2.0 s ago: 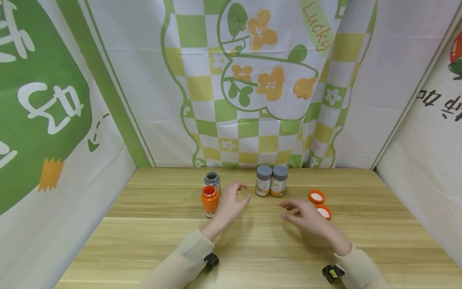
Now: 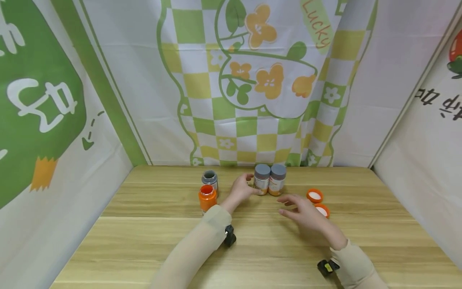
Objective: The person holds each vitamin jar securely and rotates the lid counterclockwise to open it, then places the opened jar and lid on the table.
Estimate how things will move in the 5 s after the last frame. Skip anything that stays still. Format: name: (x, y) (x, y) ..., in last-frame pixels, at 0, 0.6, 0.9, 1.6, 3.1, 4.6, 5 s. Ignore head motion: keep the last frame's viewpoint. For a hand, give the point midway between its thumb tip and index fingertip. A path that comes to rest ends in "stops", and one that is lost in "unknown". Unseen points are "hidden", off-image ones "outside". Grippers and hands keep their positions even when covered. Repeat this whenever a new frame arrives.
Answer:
grey vitamin jar with white label: (261, 183) (262, 183) (262, 183) (261, 184) (260, 182) (263, 190) (262, 192)
grey lid with orange lining: (262, 169) (263, 170) (263, 170) (262, 171) (264, 171) (273, 182) (274, 185)
left hand: (251, 182) (255, 183) (255, 182) (254, 182) (253, 184) (255, 194) (255, 196)
right hand: (271, 203) (273, 203) (273, 202) (273, 202) (278, 195) (277, 182) (275, 181)

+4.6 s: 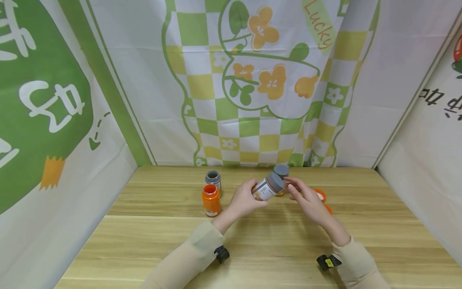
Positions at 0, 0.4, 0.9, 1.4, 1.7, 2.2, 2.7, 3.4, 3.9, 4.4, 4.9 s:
grey vitamin jar with white label: (266, 189) (265, 192) (265, 194) (265, 196) (265, 197) (265, 198) (264, 200) (265, 202) (266, 205) stops
grey lid with orange lining: (276, 181) (276, 185) (277, 188) (278, 191) (278, 191) (278, 193) (277, 195) (277, 198) stops
left hand: (258, 194) (258, 196) (257, 198) (257, 200) (258, 200) (257, 202) (257, 204) (257, 207) (258, 211) stops
right hand: (279, 181) (277, 180) (273, 180) (270, 181) (269, 182) (266, 185) (265, 186) (266, 187) (268, 189) stops

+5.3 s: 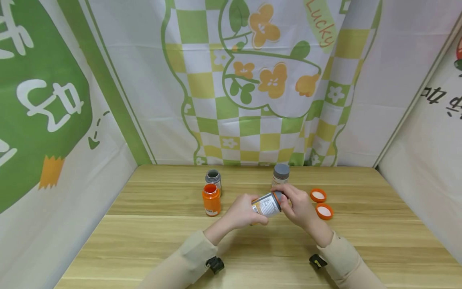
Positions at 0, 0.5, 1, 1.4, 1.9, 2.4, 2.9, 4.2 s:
right hand: (268, 192) (268, 193) (266, 191) (265, 191) (266, 191) (265, 191) (266, 193) (270, 203)

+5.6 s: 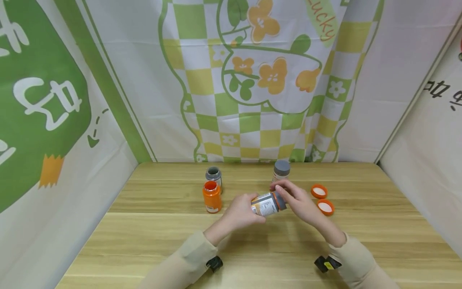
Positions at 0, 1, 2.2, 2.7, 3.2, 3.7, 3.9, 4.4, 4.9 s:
right hand: (266, 187) (265, 189) (263, 193) (264, 198) (266, 203) (266, 203) (265, 199) (268, 189) (268, 188)

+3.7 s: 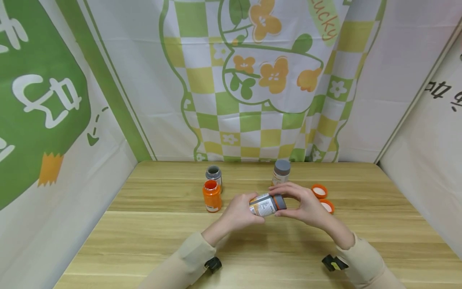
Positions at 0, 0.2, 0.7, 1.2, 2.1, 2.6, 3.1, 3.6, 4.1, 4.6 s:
right hand: (266, 203) (266, 199) (269, 189) (268, 188) (269, 189) (268, 190) (269, 194) (271, 198) (271, 199) (269, 189)

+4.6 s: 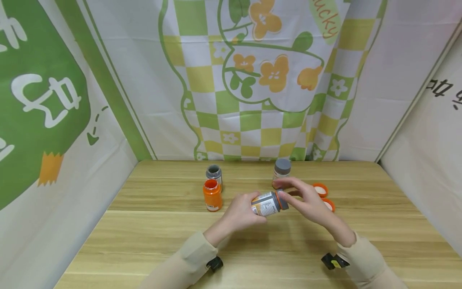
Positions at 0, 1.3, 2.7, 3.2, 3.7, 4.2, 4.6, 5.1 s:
right hand: (270, 188) (268, 191) (271, 202) (273, 204) (273, 207) (275, 207) (278, 200) (281, 199)

